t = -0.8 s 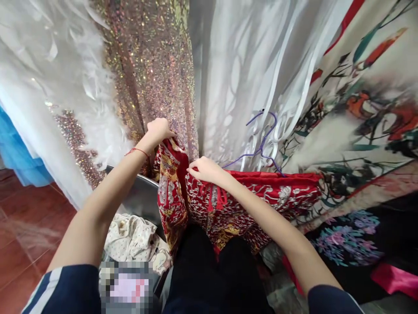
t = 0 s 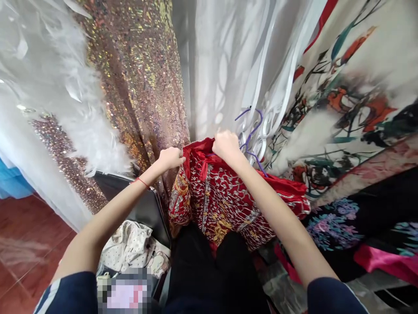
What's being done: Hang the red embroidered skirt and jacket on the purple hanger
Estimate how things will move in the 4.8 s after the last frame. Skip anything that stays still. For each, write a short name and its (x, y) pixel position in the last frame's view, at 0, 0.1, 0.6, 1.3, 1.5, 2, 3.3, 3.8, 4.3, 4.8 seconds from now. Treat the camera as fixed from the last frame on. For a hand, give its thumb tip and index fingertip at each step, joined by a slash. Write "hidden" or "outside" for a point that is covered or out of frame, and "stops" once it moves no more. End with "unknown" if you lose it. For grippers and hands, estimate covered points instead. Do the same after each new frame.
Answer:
red and gold embroidered jacket: (181, 194) (181, 193) (190, 194) (200, 197) (203, 177) (198, 178) (192, 183) (188, 187) (192, 186) (184, 181)
red embroidered skirt: (235, 201) (235, 201) (250, 203) (258, 208) (264, 206) (256, 205) (255, 207) (252, 204) (254, 203) (249, 201)
left hand: (183, 158)/(179, 164) (187, 151)/(182, 158) (216, 150)/(207, 159) (236, 155)/(226, 157) (240, 195)/(236, 194) (211, 175)/(192, 162) (185, 158)/(184, 157) (191, 168)/(183, 158) (195, 163)/(186, 154) (190, 151)/(185, 143)
right hand: (217, 141)/(215, 142) (218, 140)/(218, 143) (265, 153)/(264, 159) (271, 170)/(269, 173) (276, 165)/(267, 168) (270, 169)/(260, 167) (267, 172)/(258, 174) (275, 175)/(264, 178) (277, 171)/(269, 174) (276, 176)/(265, 177)

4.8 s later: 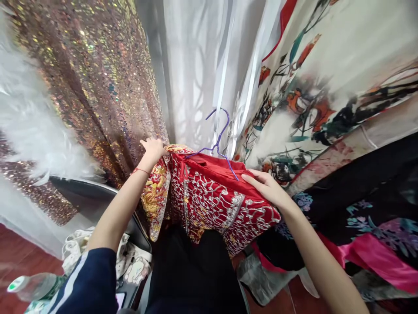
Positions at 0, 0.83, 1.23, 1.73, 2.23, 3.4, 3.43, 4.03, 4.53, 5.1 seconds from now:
red and gold embroidered jacket: (157, 185) (162, 184) (277, 184) (211, 184) (218, 197) (213, 195) (214, 194) (207, 196) (209, 194) (214, 196)
red embroidered skirt: (219, 202) (223, 210) (223, 210) (223, 206) (216, 191) stops
left hand: (165, 153)/(160, 145) (166, 162)/(161, 161) (174, 173)/(165, 169) (263, 215)/(258, 208) (230, 189)/(245, 193) (211, 203)/(209, 205) (211, 204)/(208, 206) (186, 206)/(183, 207) (178, 232)/(181, 231) (205, 214)/(201, 215)
right hand: (242, 176)/(234, 178) (273, 180)/(269, 183) (356, 181)/(348, 175) (283, 225)/(280, 233) (249, 227)/(249, 234) (267, 204)/(275, 193) (267, 204)/(276, 191) (247, 183)/(252, 180) (245, 181)/(254, 184) (247, 194)/(266, 180)

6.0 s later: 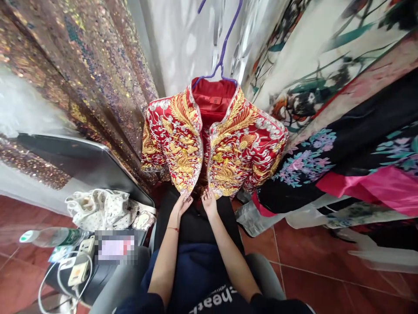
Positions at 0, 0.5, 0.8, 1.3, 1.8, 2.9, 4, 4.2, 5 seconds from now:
red and gold embroidered jacket: (209, 144) (210, 141) (211, 140) (211, 139) (212, 134) stops
left hand: (189, 190)/(188, 191) (197, 196)/(196, 191) (202, 196)/(198, 190) (206, 195)/(205, 196) (207, 194)/(206, 198) (209, 197)/(207, 198) (208, 199)/(205, 198) (206, 198)/(203, 198) (202, 200)/(200, 203)
right hand: (210, 187)/(207, 186) (209, 191)/(207, 190) (208, 193)/(207, 192) (206, 195)/(206, 198) (208, 197)/(209, 197) (209, 196)/(211, 198) (208, 197)/(209, 196) (206, 197)/(208, 198) (200, 199)/(203, 206)

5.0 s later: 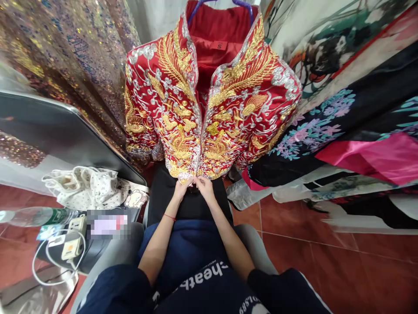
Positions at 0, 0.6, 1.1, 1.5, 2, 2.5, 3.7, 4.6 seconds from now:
red and gold embroidered jacket: (208, 105) (207, 106) (205, 111) (202, 112) (201, 113) (202, 113) (198, 110) (202, 111)
left hand: (195, 178)/(192, 181) (196, 179)/(193, 180) (198, 170)/(194, 172) (192, 145)/(192, 144) (200, 140)/(198, 140) (169, 54)/(155, 29) (145, 51)/(138, 72) (148, 67)/(146, 70)
right hand: (192, 177)/(196, 183) (196, 164)/(194, 171) (194, 134)/(192, 144) (191, 131)/(192, 144) (202, 61)/(194, 91) (203, 76)/(212, 101) (260, 63)/(261, 61) (205, 90)/(200, 113)

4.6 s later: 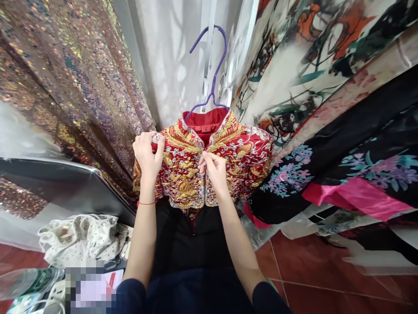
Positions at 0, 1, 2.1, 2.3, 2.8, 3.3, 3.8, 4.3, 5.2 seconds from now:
red and gold embroidered jacket: (202, 164) (205, 158) (202, 157) (206, 158) (203, 159) (207, 164) (215, 169) (227, 182) (223, 264)
left hand: (162, 137)/(159, 137) (199, 200)/(193, 202) (194, 202)/(188, 200) (187, 203)/(185, 203) (178, 168)/(173, 164) (121, 132)/(131, 136) (149, 118)/(144, 115) (186, 173)/(189, 172) (216, 260)/(211, 241)
right hand: (204, 151)/(201, 166) (194, 205)/(194, 206) (190, 211)/(190, 212) (193, 211)/(194, 211) (232, 162)/(230, 158) (235, 144)/(238, 140) (244, 147)/(241, 149) (254, 167)/(246, 164) (234, 300)/(208, 276)

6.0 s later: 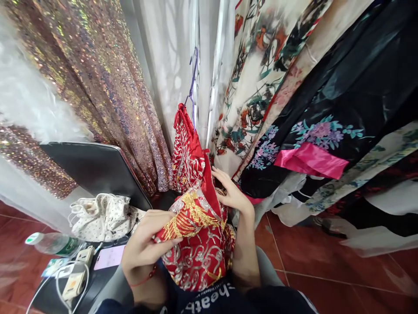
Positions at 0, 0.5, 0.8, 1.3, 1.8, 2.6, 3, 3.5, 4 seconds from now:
red and gold embroidered jacket: (196, 235) (191, 246) (192, 222) (190, 229) (194, 210) (172, 150) (59, 162) (61, 165) (70, 160)
left hand: (181, 239)/(178, 231) (160, 274)/(159, 261) (144, 206)/(150, 193) (154, 154)/(147, 153) (204, 155)/(204, 141) (136, 140)/(138, 135) (29, 153)/(32, 152) (73, 173)/(63, 149) (106, 179)/(82, 153)
right hand: (211, 191)/(208, 171) (224, 181)/(224, 178) (260, 188)/(265, 187) (227, 219)/(228, 213) (219, 166)/(225, 162) (181, 132)/(189, 128) (74, 169)/(51, 153) (81, 156)/(77, 148) (108, 177)/(82, 169)

